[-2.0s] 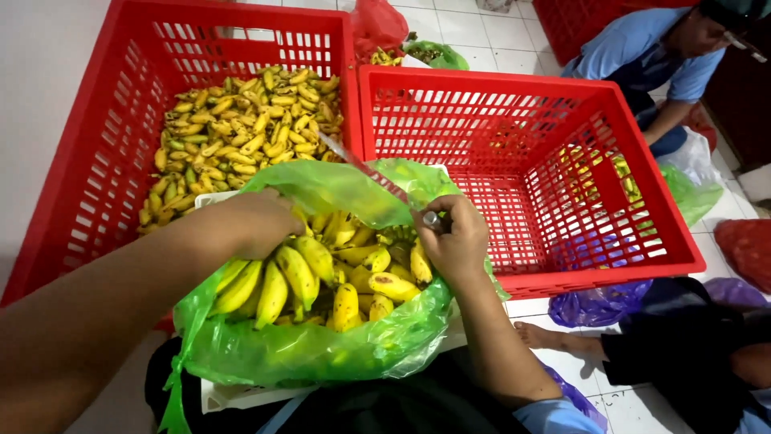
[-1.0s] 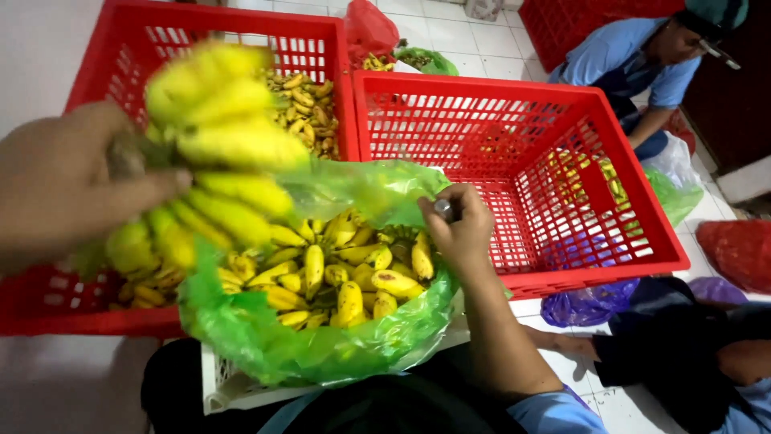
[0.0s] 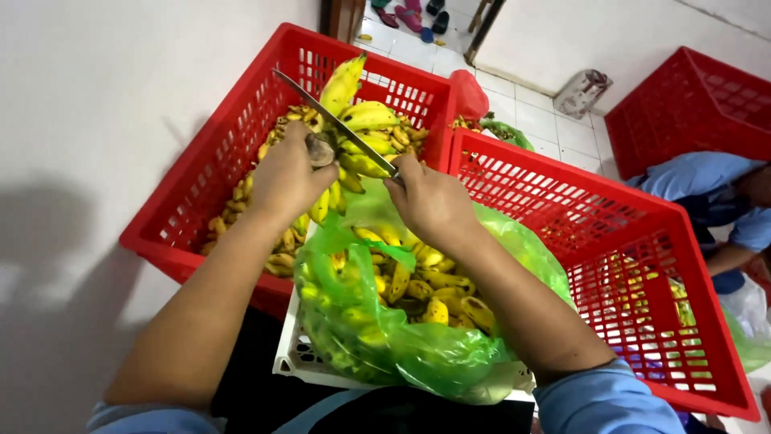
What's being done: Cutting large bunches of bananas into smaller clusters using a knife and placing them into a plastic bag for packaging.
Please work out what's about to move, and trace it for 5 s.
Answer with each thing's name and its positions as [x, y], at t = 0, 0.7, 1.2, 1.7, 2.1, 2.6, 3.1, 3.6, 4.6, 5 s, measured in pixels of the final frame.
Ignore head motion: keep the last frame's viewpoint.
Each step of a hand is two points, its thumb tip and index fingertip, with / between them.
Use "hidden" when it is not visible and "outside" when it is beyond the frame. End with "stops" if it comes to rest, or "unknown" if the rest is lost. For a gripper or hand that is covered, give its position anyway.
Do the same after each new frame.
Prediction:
large kitchen knife: [340, 125] [287, 124] [260, 120] [262, 118] [310, 90] [272, 134] [255, 134] [268, 107] [315, 92] [474, 73]
large banana bunch on stalk: [341, 139] [318, 141] [292, 148] [285, 147] [267, 145] [278, 142] [295, 155] [283, 163] [282, 158] [372, 177]
left hand: [339, 169]/[313, 142] [308, 186]/[289, 165] [280, 174]/[262, 151] [277, 172]/[257, 147] [260, 166]/[236, 145] [265, 176]/[250, 150] [286, 197]/[274, 170] [278, 197]/[267, 171] [276, 187]/[251, 166] [355, 209]/[337, 185]
right hand: [387, 187]/[398, 172] [337, 176]/[355, 173] [309, 170]/[328, 172] [302, 173]/[323, 171] [328, 153]/[341, 151] [318, 179]/[334, 173] [302, 182]/[320, 182] [302, 170]/[318, 167] [324, 161]/[339, 154] [465, 120]/[476, 131]

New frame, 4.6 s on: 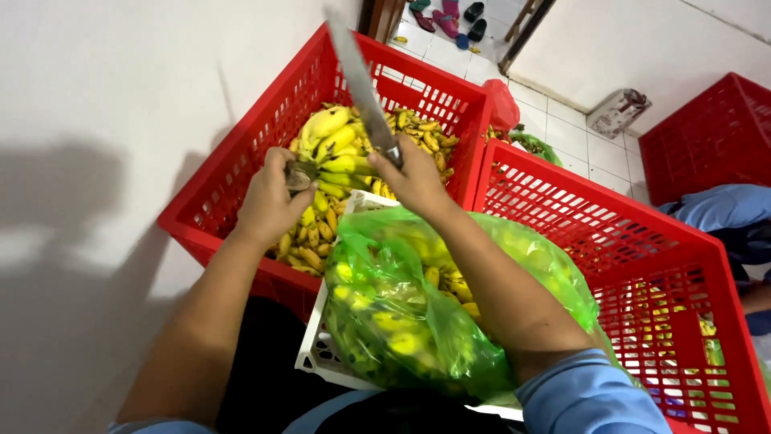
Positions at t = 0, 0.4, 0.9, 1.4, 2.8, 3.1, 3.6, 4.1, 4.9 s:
large kitchen knife: [363, 94] [534, 90] [542, 225] [592, 238] [633, 301] [619, 297] [573, 347] [548, 318] [515, 278]
large banana bunch on stalk: [324, 157] [412, 184] [447, 200] [518, 205] [511, 261] [516, 263] [512, 264] [514, 263] [525, 266]
left hand: [315, 185]/[293, 162] [393, 214]/[377, 189] [422, 229]/[408, 193] [488, 243]/[475, 206] [483, 289]/[473, 262] [488, 299]/[475, 259] [482, 303]/[451, 275] [491, 300]/[458, 281] [497, 299]/[472, 272]
right hand: [364, 163]/[379, 157] [518, 136]/[527, 149] [534, 285]/[557, 278] [552, 290]/[564, 293] [587, 343]/[585, 336] [580, 343]/[584, 337] [560, 342]/[562, 332] [555, 337]/[553, 324] [565, 342]/[574, 328]

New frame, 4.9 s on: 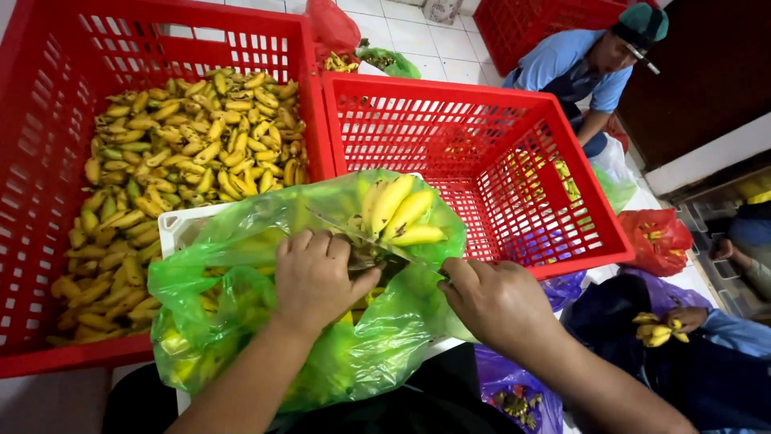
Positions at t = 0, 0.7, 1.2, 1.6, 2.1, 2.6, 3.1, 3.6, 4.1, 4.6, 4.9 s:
large kitchen knife: [379, 245] [348, 228] [372, 208] [376, 237] [340, 222] [394, 195] [388, 193] [430, 183] [409, 189] [414, 189] [399, 187]
large banana bunch on stalk: [388, 223] [384, 225] [381, 226] [379, 225] [377, 226] [360, 215] [362, 213] [364, 199] [348, 196] stops
left hand: [375, 270]/[339, 254] [363, 271]/[352, 264] [376, 265]/[341, 260] [378, 263]/[341, 259] [380, 275]/[345, 262] [367, 248]/[337, 237] [353, 246]/[332, 235] [351, 227]/[326, 212] [340, 228]/[325, 219] [352, 220]/[328, 213] [343, 223]/[323, 221]
right hand: [447, 286]/[449, 270] [417, 272]/[430, 265] [421, 274]/[436, 257] [430, 286]/[445, 271] [389, 267]/[413, 257] [424, 265]/[432, 253] [415, 264]/[425, 253] [430, 259]/[430, 256] [424, 264]/[422, 256] [427, 263]/[420, 254] [421, 265]/[419, 252]

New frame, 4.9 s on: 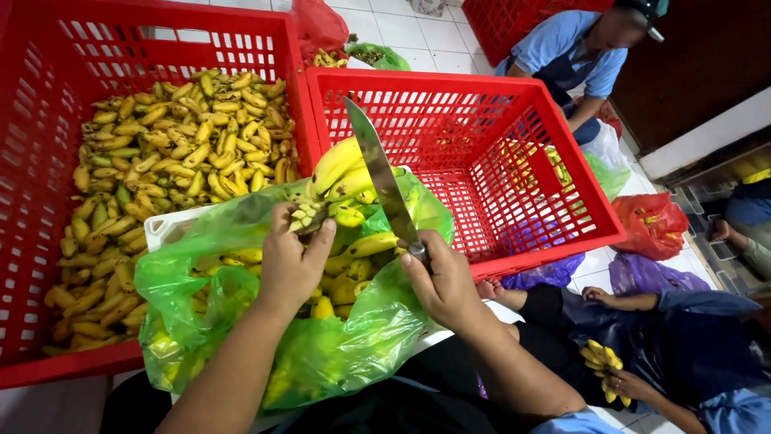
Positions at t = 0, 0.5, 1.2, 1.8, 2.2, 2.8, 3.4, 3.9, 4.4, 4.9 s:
large kitchen knife: [383, 180] [338, 218] [310, 207] [354, 131] [330, 159] [191, 222] [145, 191] [159, 242] [164, 223] [161, 217]
large banana bunch on stalk: [334, 188] [345, 199] [343, 203] [315, 195] [224, 212] [156, 247] [140, 196] [157, 212] [169, 197] [167, 199]
left hand: [327, 218]/[309, 217] [332, 234]/[316, 226] [329, 237]/[317, 236] [303, 225]/[287, 216] [220, 255]/[190, 239] [173, 274]/[148, 267] [137, 230]/[126, 233] [166, 243]/[133, 234] [177, 222]/[154, 222] [171, 224]/[142, 228]
right hand: [408, 257]/[407, 243] [390, 266]/[392, 244] [365, 256]/[384, 244] [387, 219]/[390, 213] [372, 235]/[376, 227] [257, 251]/[269, 234] [211, 230]/[227, 216] [229, 256]/[238, 238] [248, 238]/[249, 231] [215, 236]/[224, 226]

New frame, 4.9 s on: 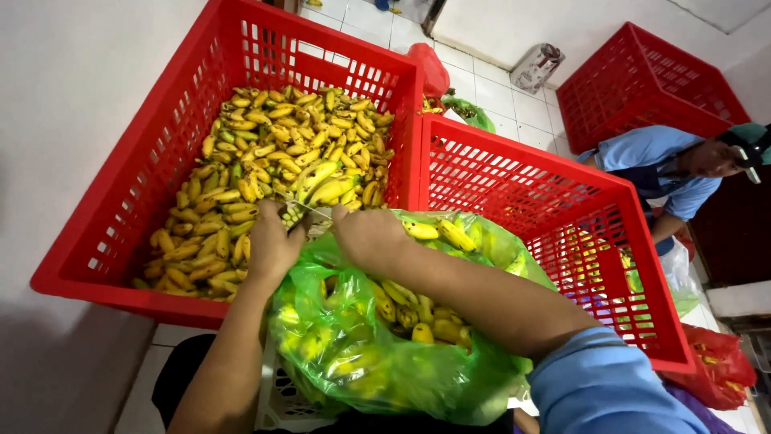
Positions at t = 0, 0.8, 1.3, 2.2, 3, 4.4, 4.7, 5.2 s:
large kitchen knife: [307, 207] [295, 165] [293, 200] [411, 130] [591, 300] stops
large banana bunch on stalk: [311, 193] [290, 201] [298, 203] [309, 249] [387, 322] stops
small greenish banana: hidden hidden hidden [442, 276] [442, 276] [460, 294] [451, 292] [367, 163]
left hand: [306, 215]/[279, 210] [292, 216]/[266, 217] [292, 219]/[270, 219] [333, 277]/[307, 238] [404, 269]/[393, 248] [452, 325]/[472, 282] [446, 310]/[465, 283] [378, 178]/[379, 160]
right hand: [343, 238]/[350, 231] [329, 210]/[344, 206] [330, 232]/[346, 227] [447, 214]/[457, 194] [544, 353]/[539, 340] [543, 346]/[534, 343] stops

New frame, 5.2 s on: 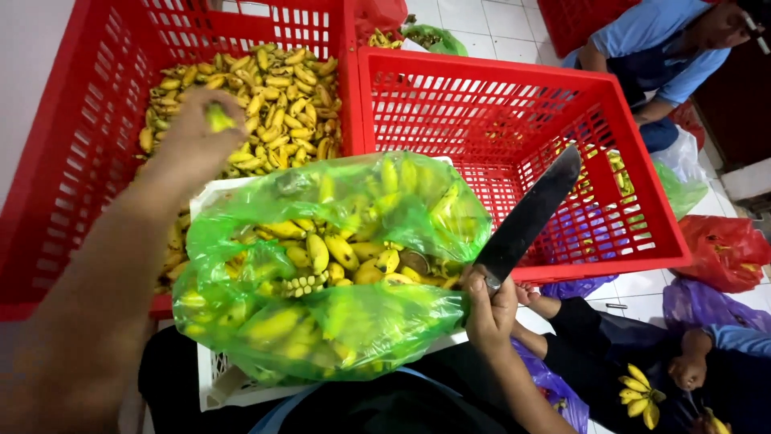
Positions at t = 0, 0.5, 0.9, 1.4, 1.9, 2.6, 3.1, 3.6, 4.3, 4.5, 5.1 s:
large kitchen knife: [528, 222] [526, 221] [525, 223] [523, 222] [485, 194] [474, 109] [449, 217] [463, 245] [469, 234] stops
green plastic bag of bananas: [334, 265] [342, 266] [343, 268] [340, 268] [334, 267] [346, 275] [327, 273] [324, 268] [326, 265] [325, 264] [345, 269]
small yellow banana: [317, 252] [328, 247] [337, 244] [319, 232] hidden hidden hidden hidden hidden hidden hidden
pair of brown-spotted yellow bananas: hidden hidden hidden hidden hidden [408, 295] [408, 295] [415, 270] [396, 324] [390, 317] [314, 233]
left hand: [243, 133]/[240, 112] [314, 245]/[350, 250] [316, 271]/[333, 243] [336, 257]/[316, 218] [327, 234]/[328, 212] [437, 421]/[431, 406] [423, 389]/[422, 376] [421, 271]/[418, 267] [371, 329]/[414, 316] [375, 328]/[403, 313] [320, 224]/[343, 213]
right hand: [480, 276]/[471, 276] [477, 278]/[472, 275] [472, 279]/[470, 277] [469, 277]/[471, 277] [468, 265]/[469, 251] [501, 178]/[513, 177] [447, 310]/[469, 262] [450, 311]/[467, 289] [444, 296]/[463, 283] [447, 299]/[467, 288] [453, 297]/[464, 273]

